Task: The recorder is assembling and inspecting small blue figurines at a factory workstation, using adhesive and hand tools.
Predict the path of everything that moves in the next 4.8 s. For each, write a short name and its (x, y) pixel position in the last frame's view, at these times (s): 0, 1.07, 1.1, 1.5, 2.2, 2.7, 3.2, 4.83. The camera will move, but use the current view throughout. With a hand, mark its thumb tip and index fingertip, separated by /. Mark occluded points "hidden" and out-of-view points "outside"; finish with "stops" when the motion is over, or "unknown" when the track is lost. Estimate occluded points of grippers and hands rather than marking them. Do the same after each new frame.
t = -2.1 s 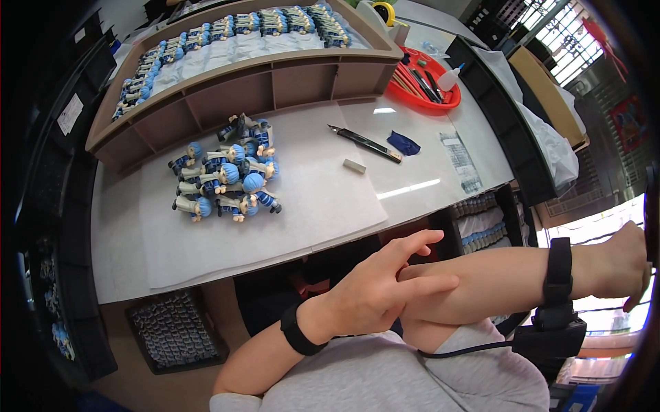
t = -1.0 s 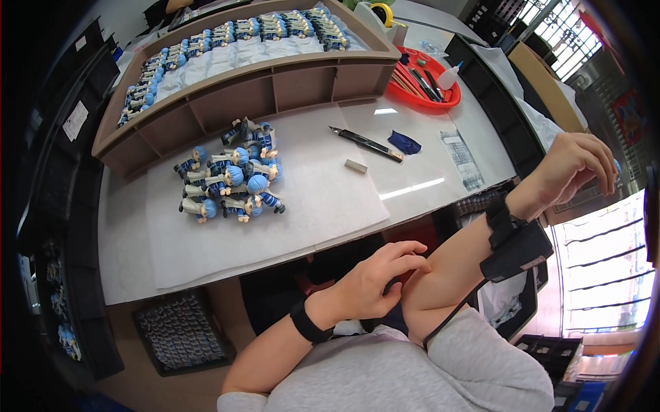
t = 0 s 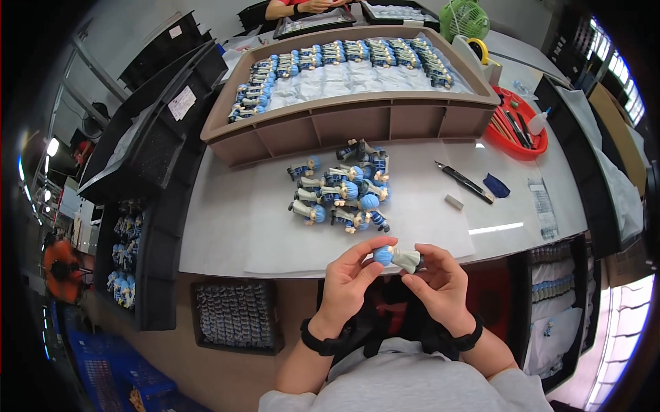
blue-haired figurine: (397, 257) (568, 351) (562, 358) hidden hidden hidden hidden hidden
left hand: (382, 264)/(386, 236) (434, 285)/(441, 275) (435, 285)/(442, 275) (430, 284)/(438, 275) (425, 282)/(431, 273) (342, 260)/(347, 248) (394, 282)/(385, 285) outside
right hand: (405, 279)/(416, 245) (563, 350)/(567, 349) (559, 359)/(562, 359) (528, 383)/(531, 380) (571, 282)/(575, 275) (405, 219)/(402, 210) (395, 215)/(392, 202) (397, 215)/(396, 201)

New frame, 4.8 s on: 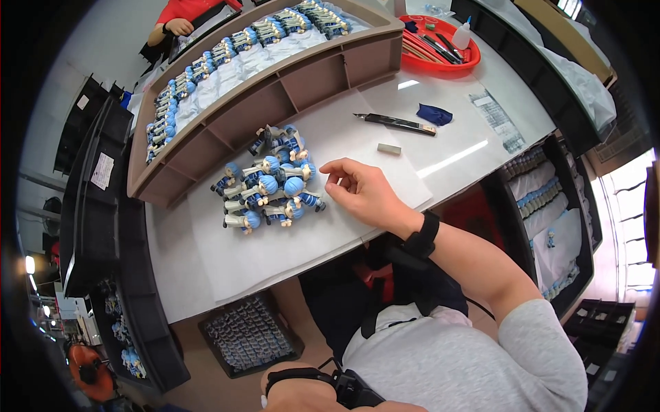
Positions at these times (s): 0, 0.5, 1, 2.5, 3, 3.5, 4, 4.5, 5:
blue-haired figurine: (283, 212) (283, 212) (283, 212) (283, 212) (282, 212) (299, 219) (299, 224) (326, 236) (326, 239)
left hand: outside (449, 321)/(450, 320) (438, 297)/(430, 296) (432, 312)/(422, 314) (301, 223)/(290, 209) (302, 241)/(295, 219) (296, 247)/(286, 226) (291, 235)/(300, 223) (301, 249)/(298, 220)
right hand: (330, 189)/(324, 174) (327, 188)/(320, 174) (328, 187)/(322, 173) (328, 182)/(323, 169) (331, 175)/(327, 165) (330, 189)/(325, 176) (320, 242)/(311, 219) (338, 252)/(326, 230) (341, 265)/(334, 230)

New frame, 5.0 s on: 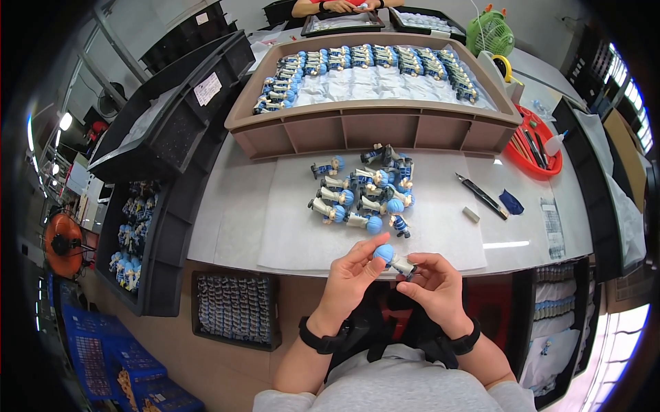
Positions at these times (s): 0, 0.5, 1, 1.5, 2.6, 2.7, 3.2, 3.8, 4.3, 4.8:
blue-haired figurine: (395, 261) (402, 266) (394, 264) (538, 290) hidden hidden hidden hidden hidden hidden
blue-haired figurine: (398, 218) (398, 218) (398, 218) (398, 218) (398, 218) (398, 218) (398, 218) (407, 229) (400, 245) (408, 246)
left hand: (379, 258)/(383, 234) (385, 258)/(395, 245) (388, 269)/(391, 248) (425, 286)/(431, 272) (446, 287)/(453, 275) (428, 274)/(434, 259) (375, 249)/(376, 230) (386, 250)/(386, 236) (388, 232)/(397, 222) (397, 244)/(398, 226)
right hand: (401, 287)/(408, 256) (395, 292)/(415, 250) (405, 288)/(411, 263) (539, 303)/(546, 295) (554, 370)/(558, 368) (567, 343)/(569, 341) (447, 268)/(446, 252) (407, 252)/(413, 239) (411, 261)/(418, 243) (414, 260)/(424, 236)

